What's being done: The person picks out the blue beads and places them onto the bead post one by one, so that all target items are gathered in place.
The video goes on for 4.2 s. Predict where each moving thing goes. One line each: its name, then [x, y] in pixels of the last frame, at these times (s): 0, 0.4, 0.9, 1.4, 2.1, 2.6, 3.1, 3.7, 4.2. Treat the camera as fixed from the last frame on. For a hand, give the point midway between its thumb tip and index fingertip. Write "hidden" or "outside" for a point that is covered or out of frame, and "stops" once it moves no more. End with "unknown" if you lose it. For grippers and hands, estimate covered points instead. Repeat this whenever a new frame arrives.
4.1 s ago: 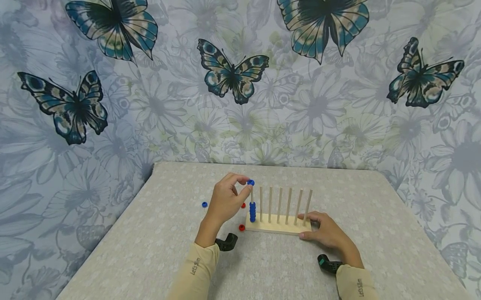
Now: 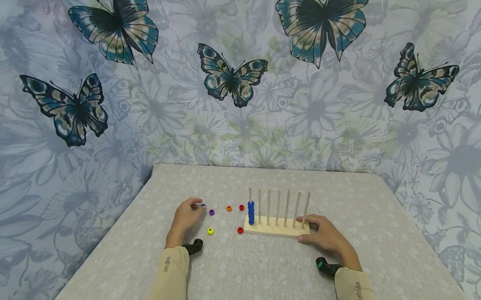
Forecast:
blue bead: [204, 207] [203, 206] [203, 206] [202, 206] [203, 205] [205, 199] [211, 182] [223, 179] [234, 180]
left hand: [197, 203] [197, 204] [197, 204] [198, 205] [198, 205] [200, 199] [206, 183] [219, 179] [229, 180]

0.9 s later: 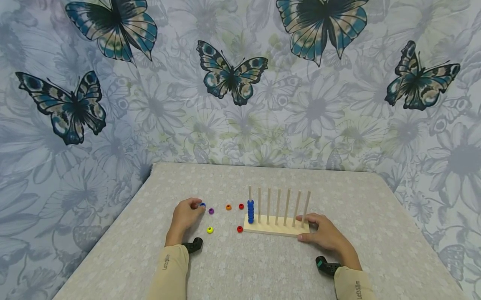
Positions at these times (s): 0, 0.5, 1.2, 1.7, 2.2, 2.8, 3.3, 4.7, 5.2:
blue bead: [202, 205] [202, 205] [202, 204] [204, 198] [210, 181] [223, 178] [234, 179] [252, 184] [252, 186]
left hand: [197, 203] [197, 203] [197, 204] [199, 197] [206, 182] [219, 178] [229, 178] [247, 185] [247, 186]

